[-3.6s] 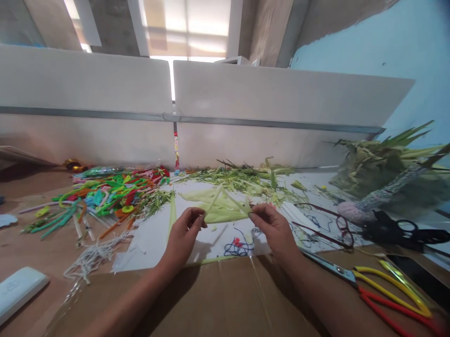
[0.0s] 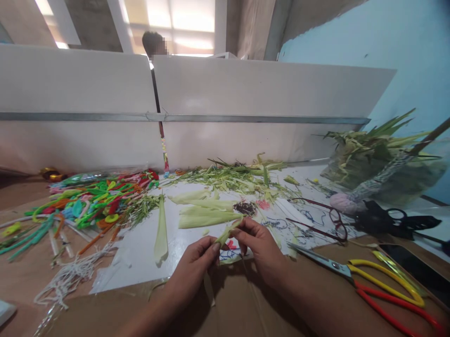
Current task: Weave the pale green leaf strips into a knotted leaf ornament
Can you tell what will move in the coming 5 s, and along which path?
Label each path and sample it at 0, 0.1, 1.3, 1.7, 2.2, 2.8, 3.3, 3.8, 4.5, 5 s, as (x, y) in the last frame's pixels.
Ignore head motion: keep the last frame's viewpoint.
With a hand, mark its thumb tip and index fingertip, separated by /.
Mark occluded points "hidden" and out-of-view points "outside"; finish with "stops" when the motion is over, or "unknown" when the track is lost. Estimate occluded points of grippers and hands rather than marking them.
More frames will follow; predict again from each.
folded pale green leaf strip: (224, 237) (223, 237) (225, 237) (225, 239) (196, 208) (183, 201) (193, 214) stops
dark blue string: (231, 251) (231, 251) (231, 251) (231, 251) (217, 254) (239, 241) (248, 235) (248, 234) (250, 233) (236, 248)
left hand: (223, 242)/(221, 260) (223, 241)/(220, 260) (222, 239)/(224, 250) (228, 244)/(233, 240) (200, 214)/(205, 216) (188, 208)/(191, 209) (195, 222)/(198, 226) stops
right hand: (230, 229)/(233, 237) (228, 230)/(229, 238) (239, 225)/(233, 217) (234, 228)/(232, 228) (229, 253)/(215, 246) (247, 223)/(245, 226) (265, 224)/(259, 224) (267, 228)/(261, 228) (272, 228)/(268, 231) (252, 244)/(248, 245)

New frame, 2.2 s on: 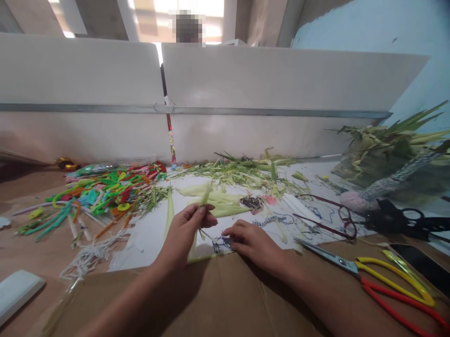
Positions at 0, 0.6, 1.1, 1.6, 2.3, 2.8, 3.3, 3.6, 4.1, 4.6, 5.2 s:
folded pale green leaf strip: (205, 199) (192, 192) (200, 205) (200, 206) (200, 207) (200, 208) (200, 207) (200, 208) (200, 207) (200, 206) (198, 202)
dark blue string: (223, 243) (245, 233) (254, 227) (254, 226) (255, 226) (241, 239) (236, 241) (257, 227) (295, 283) (317, 235) (317, 212)
left hand: (209, 205)/(212, 208) (197, 199)/(199, 200) (203, 213)/(205, 217) (202, 213)/(206, 217) (201, 214)/(205, 217) (201, 214)/(205, 218) (201, 215)/(205, 217) (201, 214)/(205, 217) (202, 214)/(205, 219) (202, 214)/(204, 218) (201, 210)/(204, 214)
right hand: (235, 243)/(221, 237) (253, 216)/(251, 219) (271, 218)/(265, 218) (273, 221)/(267, 221) (278, 222)/(274, 225) (258, 236)/(253, 237) (244, 235)/(243, 238) (273, 232)/(272, 234) (314, 283)/(312, 286) (333, 237)/(331, 242) (328, 197)/(320, 189)

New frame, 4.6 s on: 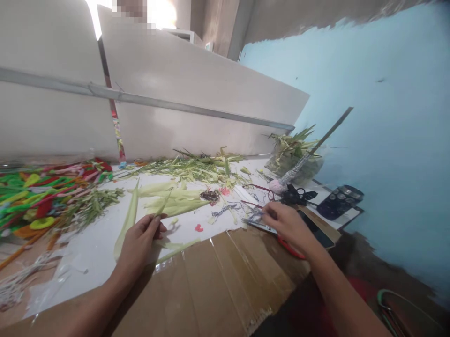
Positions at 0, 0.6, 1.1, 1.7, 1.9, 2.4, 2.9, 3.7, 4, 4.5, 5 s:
folded pale green leaf strip: (161, 208) (159, 204) (174, 216) (184, 224) (184, 224) (184, 224) (187, 225) (185, 226) (189, 227) (186, 234) (186, 231)
dark blue string: (256, 215) (255, 199) stops
left hand: (164, 216)/(166, 219) (163, 212)/(166, 216) (174, 219)/(181, 227) (181, 224)/(190, 234) (184, 226)/(192, 236) (184, 224)/(189, 236) (187, 226)/(193, 239) (186, 225)/(190, 239) (189, 228)/(193, 243) (191, 222)/(196, 231) (187, 224)/(185, 239)
right hand: (265, 214)/(264, 218) (262, 187)/(258, 182) (183, 214)/(184, 211) (191, 218)/(191, 218) (190, 220)/(192, 220) (189, 221)/(189, 216) (194, 218)/(195, 217) (191, 223)/(189, 212) (194, 217)/(195, 217) (189, 221)/(191, 225) (187, 221)/(189, 224)

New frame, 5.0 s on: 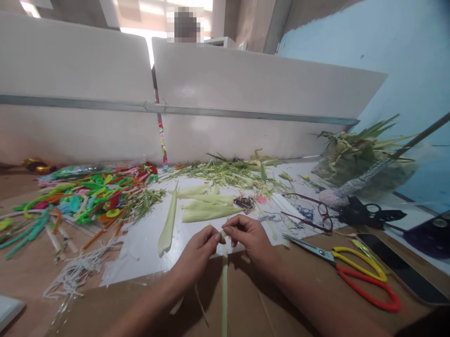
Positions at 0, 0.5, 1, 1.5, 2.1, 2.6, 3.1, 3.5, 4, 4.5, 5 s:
folded pale green leaf strip: (221, 238) (218, 226) (218, 231) (219, 232) (222, 236) (216, 237) (220, 235) (220, 237) (222, 233) (221, 233) (220, 243)
left hand: (223, 231)/(220, 245) (217, 225)/(216, 237) (219, 229)/(217, 241) (219, 232)/(217, 243) (221, 234)/(218, 244) (217, 226)/(211, 239) (217, 233)/(214, 245) (216, 234)/(214, 247) (216, 235)/(212, 245) (215, 240)/(217, 251) (231, 227)/(234, 240)
right hand: (223, 228)/(224, 231) (233, 216)/(234, 217) (222, 231)/(220, 225) (225, 229)/(221, 222) (223, 231)/(224, 230) (226, 226)/(228, 226) (226, 228)/(231, 228) (221, 235)/(219, 227) (231, 222)/(233, 222) (241, 212)/(243, 212) (229, 228)/(229, 228)

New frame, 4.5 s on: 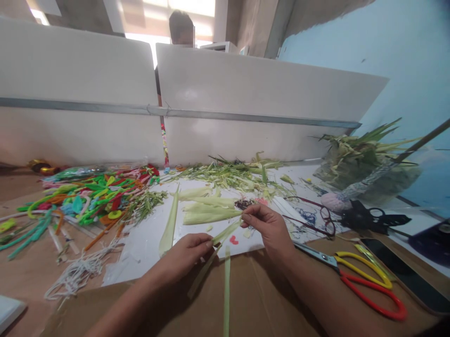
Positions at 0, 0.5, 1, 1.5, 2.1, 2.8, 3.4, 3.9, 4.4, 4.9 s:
folded pale green leaf strip: (222, 236) (221, 246) (230, 233) (226, 226) (221, 235) (224, 226) (225, 231) (225, 228) (224, 224) (225, 228)
left hand: (217, 243)/(218, 255) (232, 230)/(236, 243) (228, 232)/(223, 244) (223, 229)/(222, 240) (217, 225)/(218, 233) (220, 227)/(220, 238) stops
right hand: (242, 215)/(245, 215) (231, 231)/(231, 231) (232, 225)/(236, 222) (239, 218)/(237, 212) (227, 237)/(232, 239) (229, 228)/(227, 222) (229, 227)/(231, 228) (231, 224)/(233, 225) (233, 226)/(236, 208) (232, 224)/(232, 225)

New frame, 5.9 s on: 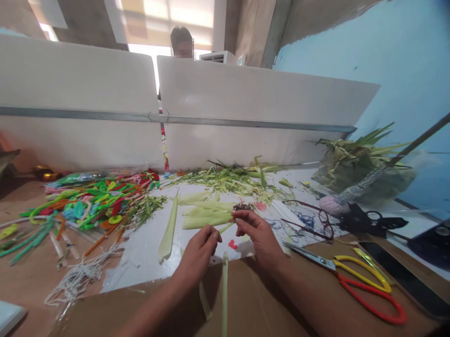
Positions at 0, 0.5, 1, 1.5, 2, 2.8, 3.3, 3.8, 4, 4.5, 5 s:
folded pale green leaf strip: (224, 227) (222, 224) (204, 219) (213, 232) (209, 224) (211, 232) (216, 235) (219, 237) (218, 236) (219, 235) (223, 237)
long pale green leaf strip: (225, 300) (225, 300) (224, 327) (219, 253) (212, 261) (218, 233) (219, 230) (222, 231) (221, 232) (222, 232) (225, 233)
left hand: (219, 231)/(220, 243) (214, 228)/(214, 238) (202, 218)/(202, 226) (211, 220)/(211, 232) (209, 220)/(208, 234) (211, 224)/(207, 235) (216, 231)/(213, 240) (219, 230)/(215, 243) (219, 230)/(216, 242) (220, 231)/(217, 243) (221, 233)/(222, 244)
right hand: (235, 220)/(233, 216) (232, 225)/(235, 224) (230, 306)/(229, 318) (220, 236)/(224, 240) (208, 245)/(215, 248) (213, 236)/(216, 232) (220, 235)/(221, 234) (221, 233)/(226, 234) (221, 232)/(227, 234) (221, 233)/(220, 234) (223, 230)/(223, 232)

